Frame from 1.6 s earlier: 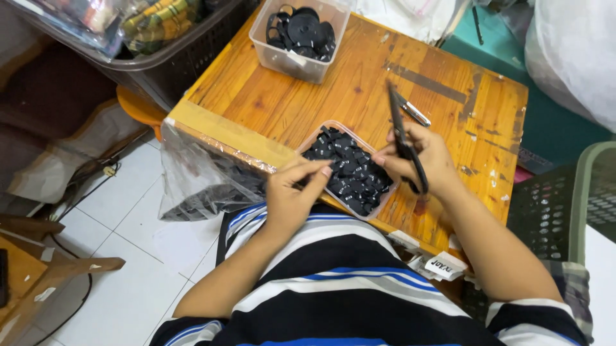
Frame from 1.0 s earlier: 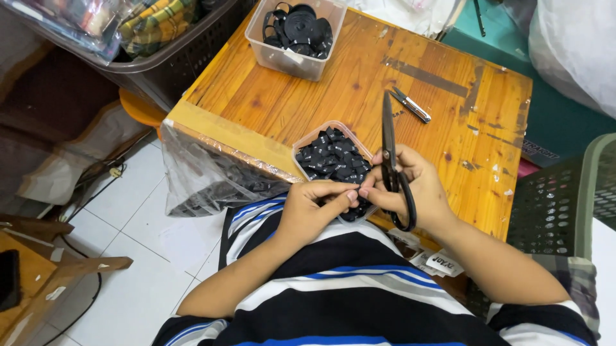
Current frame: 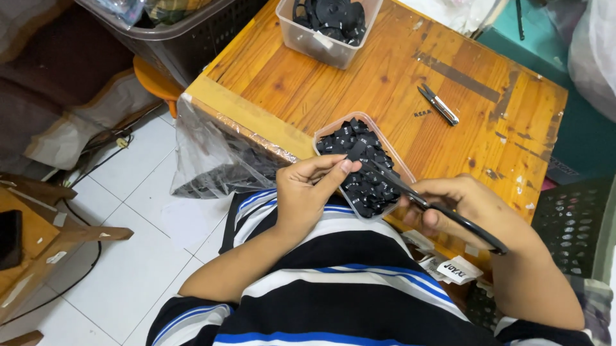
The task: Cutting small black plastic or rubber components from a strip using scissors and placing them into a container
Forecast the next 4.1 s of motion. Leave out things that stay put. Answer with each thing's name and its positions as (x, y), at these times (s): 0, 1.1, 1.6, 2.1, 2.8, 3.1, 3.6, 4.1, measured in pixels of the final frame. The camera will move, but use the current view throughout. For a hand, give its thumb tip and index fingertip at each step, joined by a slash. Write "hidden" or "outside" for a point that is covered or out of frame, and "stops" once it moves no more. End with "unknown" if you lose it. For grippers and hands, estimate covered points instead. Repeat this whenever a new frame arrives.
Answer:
large black scissors: (422, 202) (400, 193) (425, 166) (447, 148) (414, 195) (406, 192) (403, 192) (400, 190)
black printed label strip: (354, 154) (351, 160) (377, 182) (387, 183) (352, 151) (353, 154) (355, 161) (356, 163)
left hand: (348, 167)/(349, 156) (349, 164)/(351, 159) (371, 185)/(375, 182) (373, 195)/(378, 189) (344, 163)/(351, 157) (347, 165)/(354, 165) (351, 168)/(355, 162) (354, 170)/(357, 163)
right hand: (422, 217)/(401, 208) (401, 205)/(388, 207) (387, 200)/(402, 167) (404, 180)/(424, 150) (424, 221)/(398, 205) (413, 207)/(392, 204) (403, 201)/(386, 199) (401, 198)/(386, 200)

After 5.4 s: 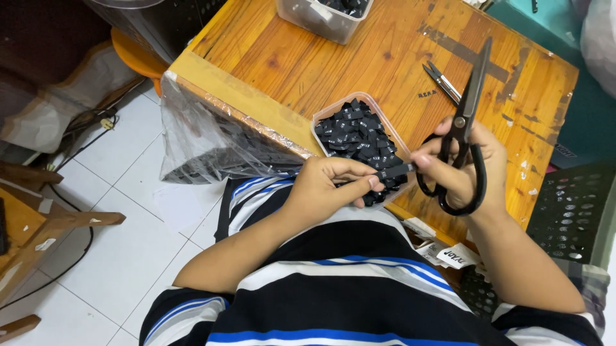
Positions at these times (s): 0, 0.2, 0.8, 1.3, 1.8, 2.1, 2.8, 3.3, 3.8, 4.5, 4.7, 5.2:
large black scissors: (462, 128) (465, 148) (416, 184) (402, 180) (406, 181) (405, 180) (433, 155) (454, 151) (419, 186) (410, 183) stops
black printed label strip: (393, 172) (364, 150) (355, 138) (354, 143) (354, 144) (354, 145) (384, 179) (368, 150) (355, 138) (362, 151) stops
left hand: (375, 182)/(380, 176) (360, 162)/(363, 150) (347, 150)/(350, 145) (352, 152)/(352, 143) (352, 151)/(353, 140) (350, 150)/(352, 142) (380, 185)/(386, 178) (360, 162)/(365, 155) (346, 151)/(352, 143) (358, 159)/(361, 149) stops
right hand: (415, 157)/(432, 134) (453, 207)/(437, 151) (420, 199)/(400, 195) (408, 187)/(386, 195) (402, 197)/(388, 195) (394, 197)/(385, 191) (385, 180)/(408, 156) (432, 203)/(425, 161) (417, 203)/(400, 193) (402, 199)/(394, 194) (400, 198)/(394, 192) (399, 199)/(394, 188)

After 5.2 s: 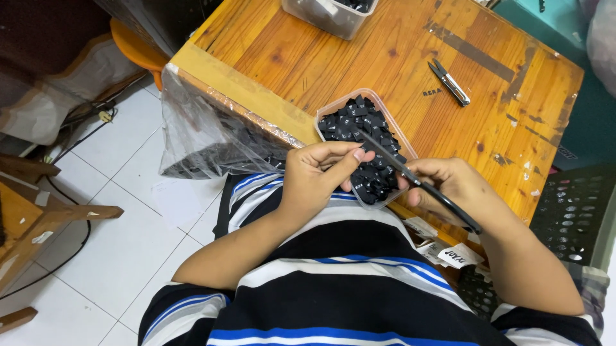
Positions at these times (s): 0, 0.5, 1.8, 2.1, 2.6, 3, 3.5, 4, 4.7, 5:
large black scissors: (415, 180) (435, 148) (418, 188) (409, 184) (404, 182) (404, 182) (403, 182) (442, 147) (465, 130) (457, 160)
black printed label strip: (365, 148) (388, 177) (350, 132) (358, 141) (360, 144) (360, 144) (360, 145) (388, 177) (395, 169) (367, 145)
left hand: (360, 155)/(365, 145) (384, 183)/(390, 179) (343, 144)/(348, 138) (355, 146)/(357, 143) (357, 149)/(360, 142) (358, 148)/(360, 142) (359, 149)/(361, 145) (384, 182)/(390, 179) (379, 182)/(384, 179) (357, 153)/(361, 148)
right hand: (403, 198)/(397, 187) (388, 182)/(408, 153) (420, 199)/(399, 200) (405, 189)/(389, 201) (400, 189)/(389, 199) (400, 191)/(390, 201) (396, 193)/(389, 199) (391, 181)/(414, 151) (413, 160)/(438, 136) (444, 206)/(424, 157)

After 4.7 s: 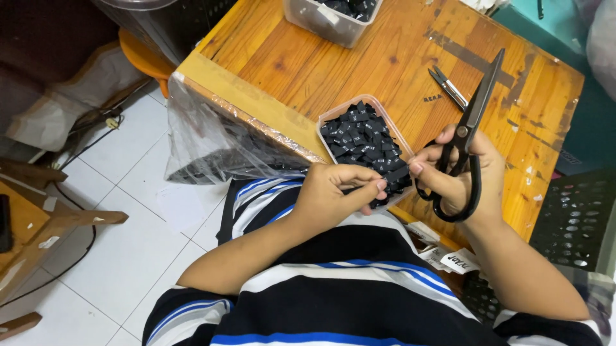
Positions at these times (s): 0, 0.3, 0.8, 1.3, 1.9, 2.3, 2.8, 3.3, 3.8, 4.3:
large black scissors: (464, 136) (457, 165) (417, 186) (408, 182) (409, 184) (443, 146) (431, 147) (463, 133) (441, 180) (419, 183)
black printed label strip: (396, 174) (368, 151) (362, 146) (363, 148) (362, 150) (368, 156) (388, 176) (395, 171) (364, 143) (361, 147)
left hand: (380, 186)/(385, 183) (359, 159)/(362, 153) (354, 152)/(358, 153) (359, 154)/(362, 149) (359, 155)/(362, 149) (364, 160)/(369, 152) (381, 183)/(387, 174) (378, 181)/(384, 180) (357, 157)/(360, 151) (356, 154)/(362, 149)
right hand: (414, 165)/(438, 141) (444, 210)/(424, 161) (409, 202)/(402, 199) (400, 189)/(391, 197) (398, 199)/(399, 203) (416, 174)/(419, 146) (387, 179)/(406, 148) (415, 165)/(438, 141) (441, 216)/(421, 185) (417, 200)/(407, 199)

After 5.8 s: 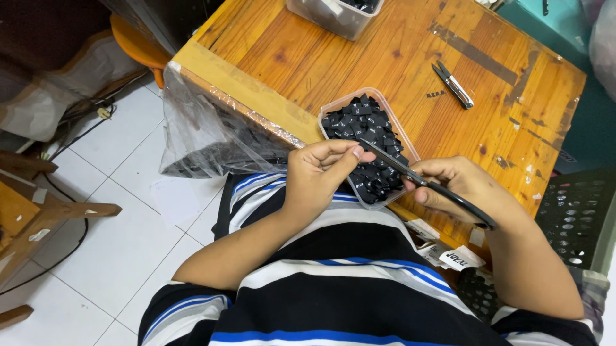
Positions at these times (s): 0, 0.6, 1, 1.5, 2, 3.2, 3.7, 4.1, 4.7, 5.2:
large black scissors: (418, 180) (425, 168) (439, 154) (456, 137) (454, 145) (429, 180) (428, 180) (427, 179) (431, 176) (447, 149)
black printed label strip: (363, 145) (362, 145) (390, 177) (394, 172) (377, 155) (374, 156) (374, 156) (373, 157) (374, 158) (384, 168)
left hand: (359, 151)/(365, 147) (358, 152)/(363, 145) (384, 181)/(389, 178) (382, 182)/(386, 172) (368, 162)/(373, 158) (370, 163)/(375, 153) (370, 162)/(377, 156) (370, 161)/(378, 157) (370, 162)/(378, 155) (370, 169)/(391, 151)
right hand: (410, 198)/(409, 197) (416, 191)/(412, 185) (393, 183)/(413, 153) (405, 167)/(428, 139) (439, 155)/(430, 152) (424, 205)/(414, 190) (422, 205)/(413, 193) (423, 206)/(413, 193) (427, 204)/(417, 188) (415, 190)/(422, 158)

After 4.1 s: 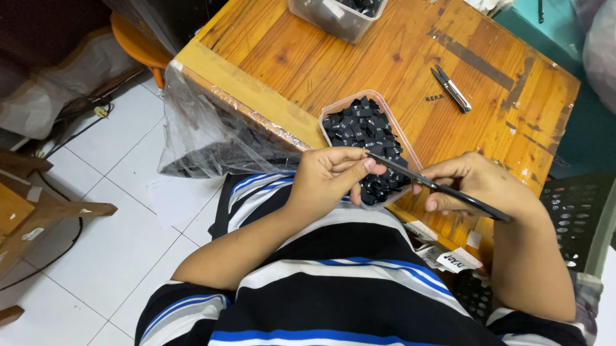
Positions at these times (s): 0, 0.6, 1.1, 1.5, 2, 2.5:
large black scissors: (426, 182) (430, 179) (447, 152) (436, 148) (432, 152) (467, 146)
black printed label strip: (374, 159) (375, 160) (385, 170) (386, 182) (387, 179) (397, 167)
left hand: (371, 162)/(379, 159) (371, 164)/(379, 157) (371, 171)/(391, 153) (383, 187)/(388, 143) (384, 186)/(388, 149) (380, 176)/(387, 170)
right hand: (422, 208)/(412, 196) (426, 206)/(416, 190) (415, 192)/(422, 161) (399, 182)/(413, 151) (392, 184)/(408, 152) (417, 171)/(441, 149)

